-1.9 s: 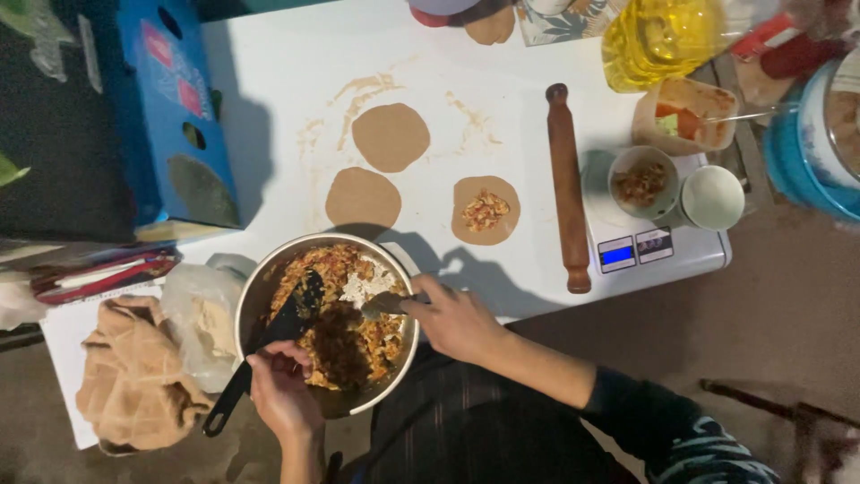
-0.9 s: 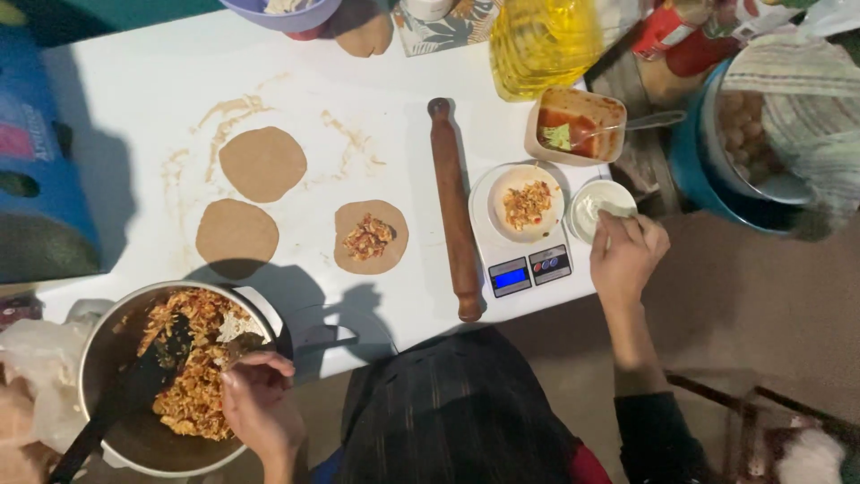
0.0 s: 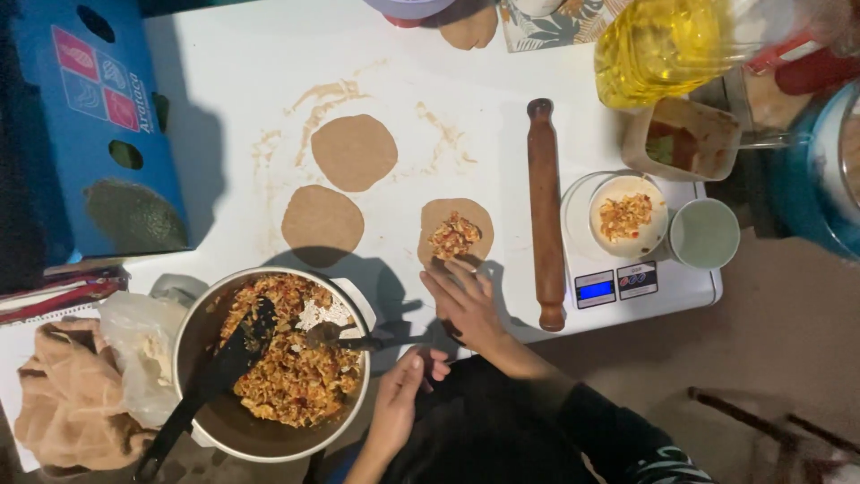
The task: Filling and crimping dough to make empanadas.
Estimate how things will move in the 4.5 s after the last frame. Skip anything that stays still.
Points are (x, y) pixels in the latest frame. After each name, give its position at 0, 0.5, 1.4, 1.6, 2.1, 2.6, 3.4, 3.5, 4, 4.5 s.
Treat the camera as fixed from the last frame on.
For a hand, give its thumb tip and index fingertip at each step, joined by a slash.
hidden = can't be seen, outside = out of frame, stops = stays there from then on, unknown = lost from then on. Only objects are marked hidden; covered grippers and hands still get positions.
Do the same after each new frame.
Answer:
left hand: (416, 358)/(440, 358) (408, 366)/(437, 373) (416, 363)/(444, 372) (414, 356)/(444, 364) (414, 357)/(442, 363) (429, 334)/(450, 337) (439, 218)/(433, 208) (439, 218)/(431, 199) (427, 219)/(428, 219) (436, 237)/(439, 230)
right hand: (440, 310)/(426, 276) (425, 289)/(424, 258) (478, 279)/(488, 247) (461, 306)/(467, 273) (431, 311)/(432, 276) (472, 308)/(483, 267) (489, 219)/(492, 211) (487, 221)/(489, 211) (479, 238)/(480, 215) (479, 243)/(469, 231)

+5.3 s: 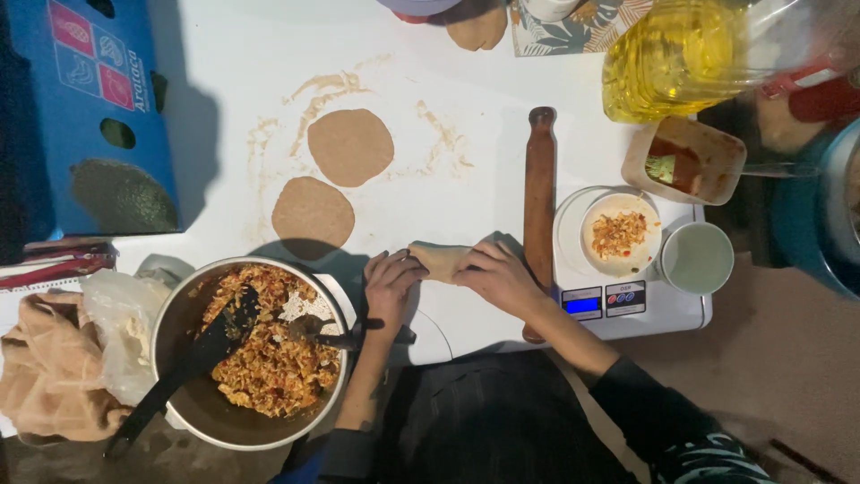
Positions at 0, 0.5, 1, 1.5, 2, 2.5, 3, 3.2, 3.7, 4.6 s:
left hand: (413, 279)/(423, 271) (406, 282)/(415, 266) (405, 288)/(414, 268) (412, 297)/(413, 272) (402, 304)/(403, 276) (396, 295)/(395, 276) (408, 286)/(396, 270) (408, 288)/(397, 275) (403, 305)/(396, 292) (404, 313)/(404, 298)
right hand: (465, 288)/(454, 284) (457, 290)/(443, 275) (450, 289)/(438, 276) (434, 298)/(426, 271) (425, 299)/(417, 270) (410, 286)/(400, 251) (402, 275)/(399, 242) (400, 276)/(401, 242) (412, 289)/(406, 252) (424, 296)/(428, 258)

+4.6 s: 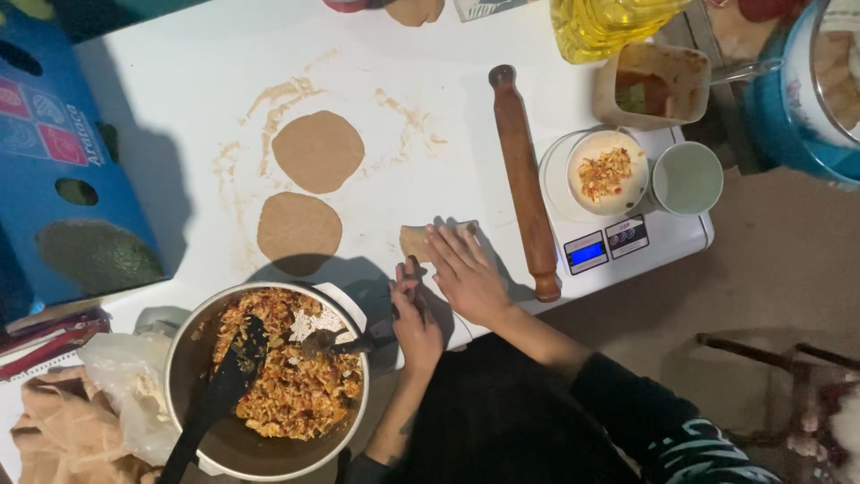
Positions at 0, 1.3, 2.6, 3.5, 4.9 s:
dough round with filling (empanada): (433, 242) (445, 240) (451, 238) (447, 237) (427, 233)
left hand: (418, 299)/(415, 284) (428, 304)/(419, 271) (441, 283)/(428, 249) (418, 288)/(398, 256) (417, 288)/(398, 255)
right hand: (435, 277)/(429, 238) (468, 287)/(457, 255) (487, 253)/(485, 223) (470, 286)/(461, 252) (434, 246)/(422, 201)

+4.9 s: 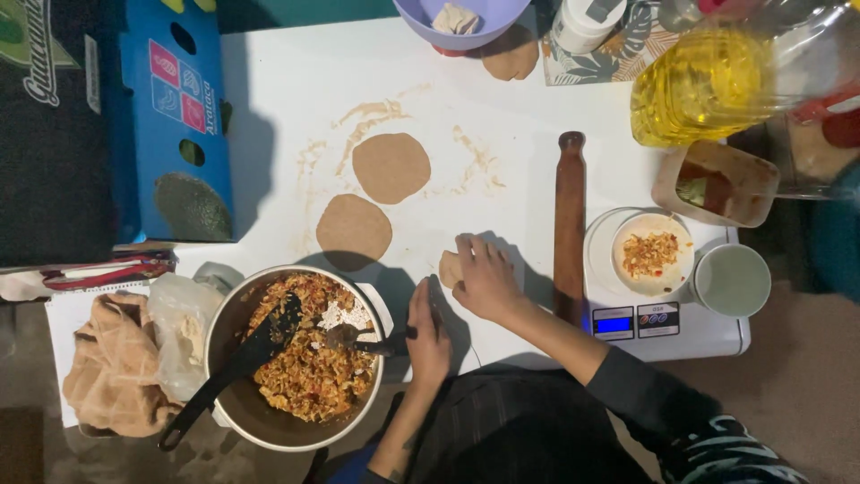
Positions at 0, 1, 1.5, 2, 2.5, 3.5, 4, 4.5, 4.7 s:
dough round with filling (empanada): (456, 269) (471, 283) (483, 285) (483, 242) (474, 216) (473, 236) (487, 252) (514, 312) (511, 315)
left hand: (433, 316)/(424, 281) (444, 283)/(446, 262) (463, 267)/(449, 233) (478, 262)/(474, 238) (441, 244)/(466, 188) (459, 239)/(473, 208) (486, 259)/(493, 219) (517, 303)/(528, 281) (513, 305)/(525, 285)
right hand: (459, 281)/(459, 238) (470, 302)/(465, 275) (482, 301)/(467, 284) (514, 228)/(493, 228) (524, 245)/(506, 237) (509, 286)/(529, 260) (529, 257)/(549, 265) (499, 259)/(488, 244) (497, 266)/(488, 253)

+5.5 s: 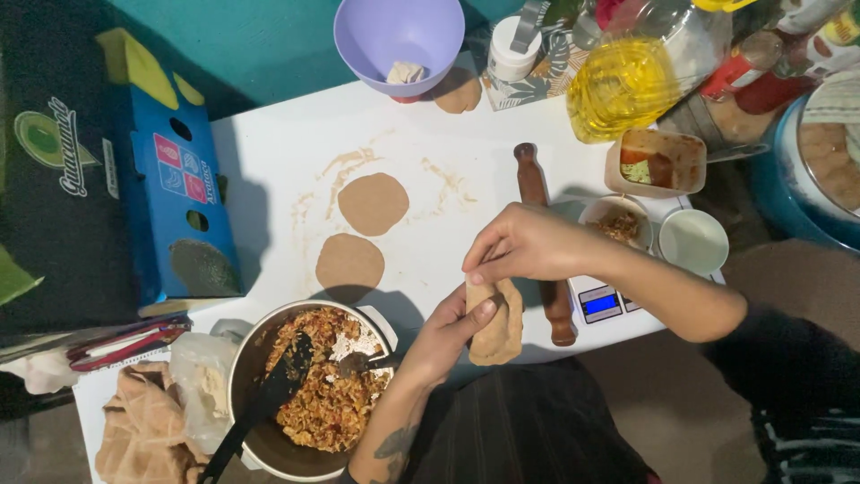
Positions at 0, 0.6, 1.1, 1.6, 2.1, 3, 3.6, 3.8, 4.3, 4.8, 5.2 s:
dough round with filling (empanada): (496, 320) (492, 317) (490, 317) (485, 313) (483, 313) (476, 313) (474, 310) (470, 309) (473, 313) (470, 306) (465, 308)
left hand: (489, 302)/(499, 287) (484, 301)/(500, 291) (481, 301)/(495, 286) (477, 301)/(489, 282) (471, 299)/(486, 282) (462, 299)/(476, 282) (468, 301)/(475, 284) (456, 299)/(466, 281) (451, 296)/(470, 283) (455, 296)/(467, 280) (443, 292)/(462, 275)
right hand: (477, 282)/(471, 277) (475, 279)/(469, 271) (486, 285)/(473, 274) (483, 278)/(473, 258) (481, 283)/(475, 270) (480, 283)/(474, 271) (474, 286)/(471, 275) (477, 287)/(474, 276) (499, 301)/(478, 284) (481, 281)/(484, 274) (494, 297)/(480, 280)

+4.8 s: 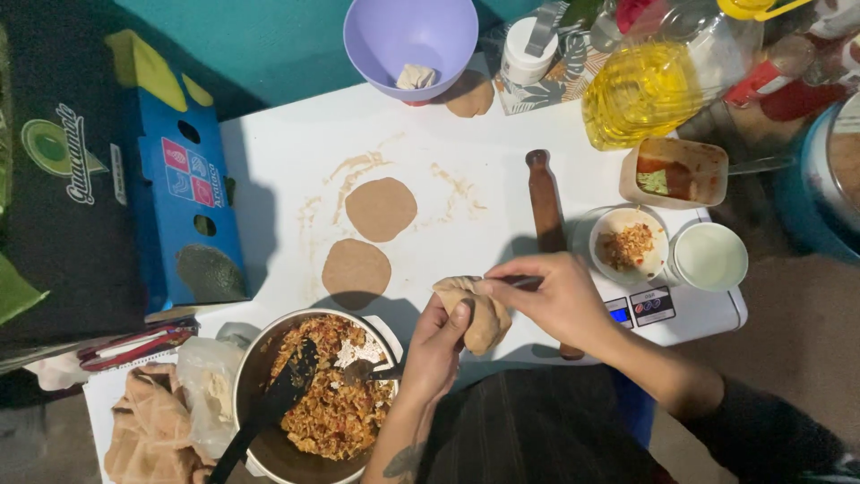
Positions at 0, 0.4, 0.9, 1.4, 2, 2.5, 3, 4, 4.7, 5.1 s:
dough round with filling (empanada): (477, 313) (472, 316) (467, 309) (453, 306) (448, 314) (448, 302) (443, 304) (439, 294) (442, 297) (434, 298)
left hand: (461, 303)/(473, 285) (450, 299)/(469, 280) (449, 299)/(461, 276) (440, 305)/(448, 281) (423, 303)/(442, 281) (428, 300)/(443, 271) (415, 297)/(435, 269) (426, 299)/(441, 279) (412, 303)/(441, 282) (400, 307)/(435, 278)
right hand: (489, 288)/(491, 281) (502, 306)/(488, 289) (482, 290)/(476, 278) (472, 289)/(473, 275) (495, 305)/(460, 294) (473, 283)/(469, 276) (500, 293)/(457, 280) (473, 283)/(467, 273) (495, 291)/(465, 279) (480, 291)/(474, 278)

